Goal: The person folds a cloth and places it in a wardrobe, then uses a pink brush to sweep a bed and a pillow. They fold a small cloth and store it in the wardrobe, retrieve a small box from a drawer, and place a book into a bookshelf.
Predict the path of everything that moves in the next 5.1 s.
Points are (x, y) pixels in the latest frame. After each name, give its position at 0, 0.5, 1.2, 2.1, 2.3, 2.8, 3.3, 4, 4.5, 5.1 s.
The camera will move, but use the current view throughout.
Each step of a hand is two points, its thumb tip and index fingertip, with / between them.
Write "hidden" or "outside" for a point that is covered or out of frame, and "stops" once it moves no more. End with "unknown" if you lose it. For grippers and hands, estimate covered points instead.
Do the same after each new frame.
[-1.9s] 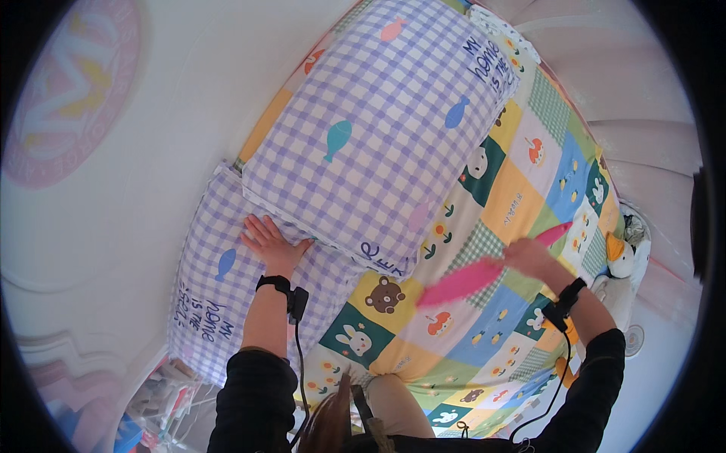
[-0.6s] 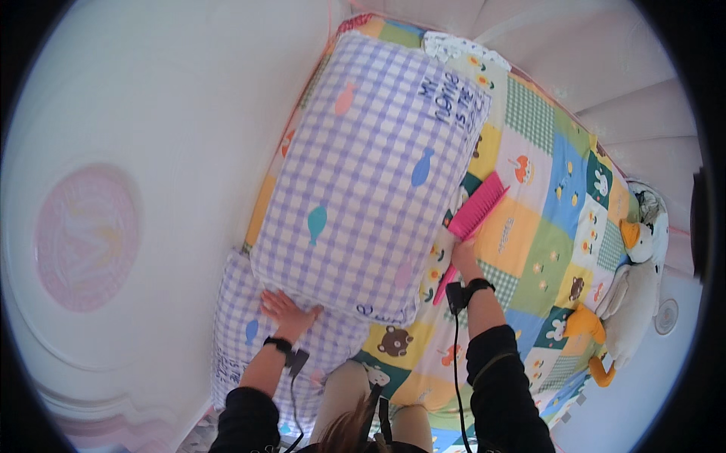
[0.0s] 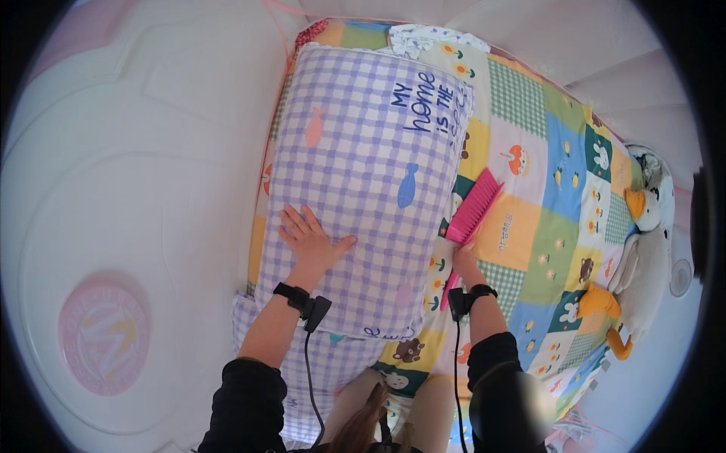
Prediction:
pink bed brush: (467, 222) (432, 217) (371, 154) (528, 233) (528, 233) (528, 233) (528, 233) (528, 233) (528, 233) (530, 223)
purple checkered pillow: (361, 193) (361, 193) (361, 193) (361, 193) (347, 192) (295, 153) (319, 162) (313, 159) (328, 176) (339, 184)
right hand: (457, 246)/(472, 238) (438, 262)/(439, 237) (408, 209)/(390, 177) (427, 299)/(440, 278) (386, 324)/(406, 300) (344, 294)/(357, 275) (358, 304)/(368, 294) (386, 306)/(389, 291) (368, 296)/(384, 266) (505, 227)/(522, 225)

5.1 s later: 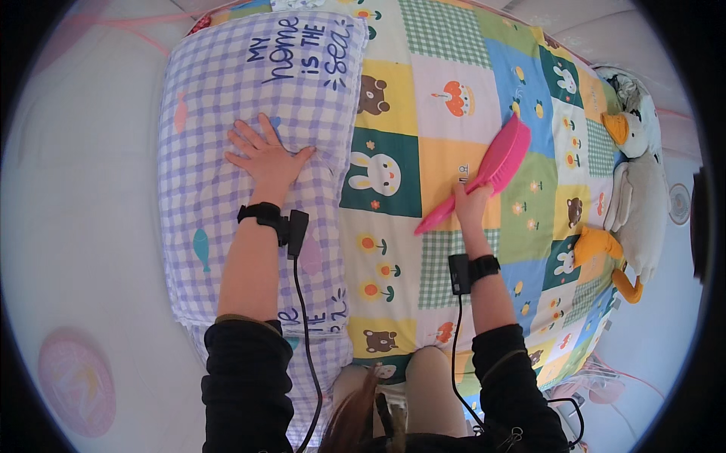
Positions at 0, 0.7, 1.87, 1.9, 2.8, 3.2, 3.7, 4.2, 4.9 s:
pink bed brush: (491, 170) (453, 236) (436, 130) stops
left hand: (310, 149)/(258, 115) (303, 142)/(254, 116) (320, 309)/(310, 275) (314, 309)/(310, 281) (345, 317)/(346, 313) (343, 328)/(342, 324) (353, 329)/(340, 315) (354, 331)/(340, 318) (355, 328)/(337, 312)
right hand: (463, 181)/(484, 173) (472, 228)/(480, 225) (356, 294)/(367, 284) (353, 293)/(363, 285) (364, 337)/(364, 321) (359, 356)/(356, 333) (435, 331)/(451, 308) stops

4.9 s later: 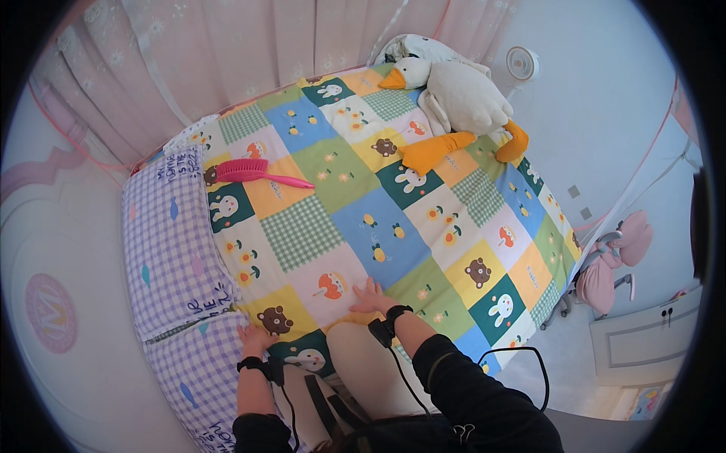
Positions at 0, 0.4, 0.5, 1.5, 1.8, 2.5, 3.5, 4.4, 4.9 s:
white cloth with purple dots: (189, 135) (189, 135) (189, 135) (189, 135) (189, 135) (184, 147) (247, 215) (250, 263) (250, 263)
left hand: (277, 336)/(263, 333) (277, 334)/(265, 331) (276, 329)/(265, 328) (205, 206)/(175, 197) (207, 204)/(180, 203) unknown
right hand: (349, 311)/(355, 287) (350, 311)/(356, 287) (351, 312)/(357, 287) (358, 304)/(370, 299) (237, 174)/(240, 177) (185, 153)/(180, 150) (275, 212)/(272, 198) (217, 126)/(223, 122) (203, 134)/(209, 123)

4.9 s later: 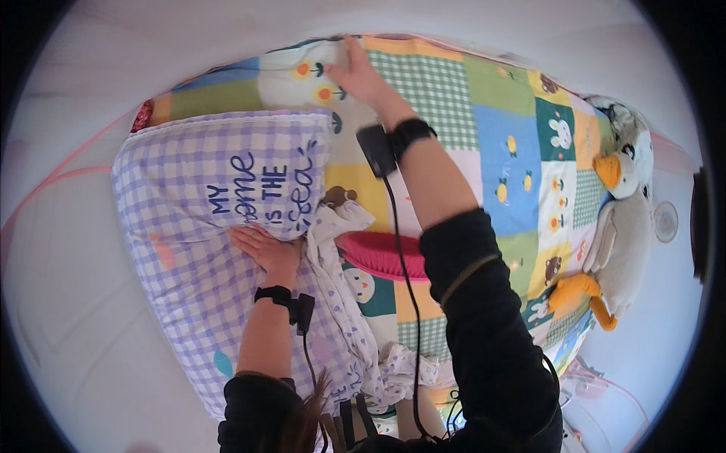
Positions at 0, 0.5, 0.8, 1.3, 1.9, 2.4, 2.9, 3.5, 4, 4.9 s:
pink bed brush: (391, 258) (409, 252) (413, 250) (428, 244) (515, 361) (466, 357) (496, 387) (493, 417) (506, 394) (505, 367)
left hand: (297, 232)/(249, 222) (289, 226)/(239, 213) (291, 228)/(244, 214) (359, 349)/(336, 321) (353, 340)/(332, 312) (406, 362)/(413, 339) (400, 352)/(409, 329) (397, 347)/(407, 325) (436, 363)/(451, 339) (419, 347)/(418, 319)
right hand: (325, 74)/(341, 43) (425, 279)/(442, 259) (417, 262)/(432, 248) (415, 250)/(413, 247) (504, 352)/(497, 353) (452, 353)/(444, 350) (476, 388)/(474, 382) (485, 412)/(481, 410) (495, 389)/(498, 383) (488, 355)/(493, 341)

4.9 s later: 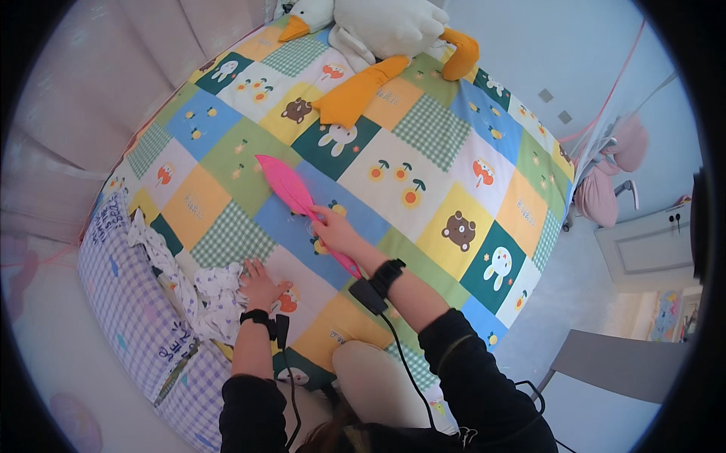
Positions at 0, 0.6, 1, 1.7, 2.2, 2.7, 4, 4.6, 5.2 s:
pink bed brush: (298, 202) (556, 300) (444, 257) (486, 270) (292, 292) (528, 319) (456, 281) (306, 243) (332, 248)
left hand: (290, 287)/(254, 259) (286, 283)/(252, 256) (309, 298)/(291, 273) (287, 306)/(274, 285) (275, 320)/(256, 295) (274, 319)/(253, 291) (280, 342)/(260, 307) (264, 323)/(226, 296) (274, 323)/(249, 313)
right hand: (318, 222)/(315, 207) (549, 290)/(551, 289) (458, 291)/(460, 275) (470, 297)/(478, 286) (314, 314)/(311, 298) (513, 327)/(519, 321) (451, 312)/(454, 297) (330, 275)/(325, 251) (344, 278)/(351, 253)

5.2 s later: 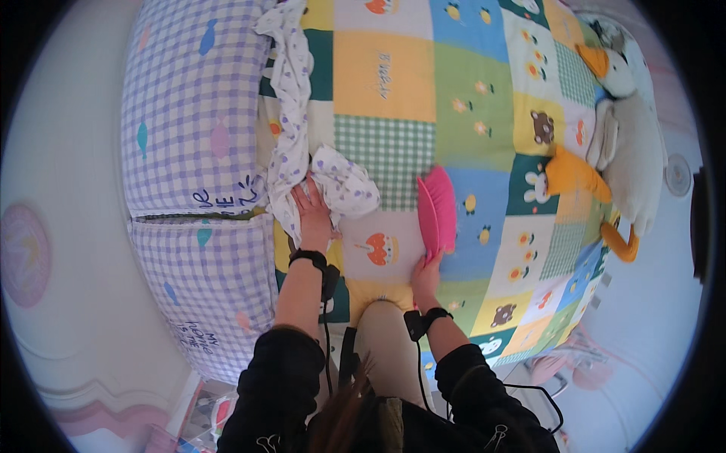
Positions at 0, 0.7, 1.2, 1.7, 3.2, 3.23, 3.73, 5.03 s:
pink bed brush: (437, 226) (439, 223) (442, 209) (446, 214) (387, 358) (389, 355) (369, 322) (416, 332)
white cloth with purple dots: (306, 170) (310, 170) (200, 244) (190, 250) stops
left hand: (336, 234)/(319, 202) (342, 233)/(316, 185) (200, 308)/(181, 298) (257, 308)/(219, 294) (296, 356)/(297, 353) (297, 354)/(298, 351) (290, 354)/(291, 354) (305, 356)/(301, 353)
right hand: (422, 257)/(443, 245) (424, 253)/(444, 241) (430, 237)/(449, 225) (436, 234)/(456, 220) (398, 373)/(400, 360) (404, 370)/(407, 356) (387, 338)/(390, 322) (415, 353)/(425, 342)

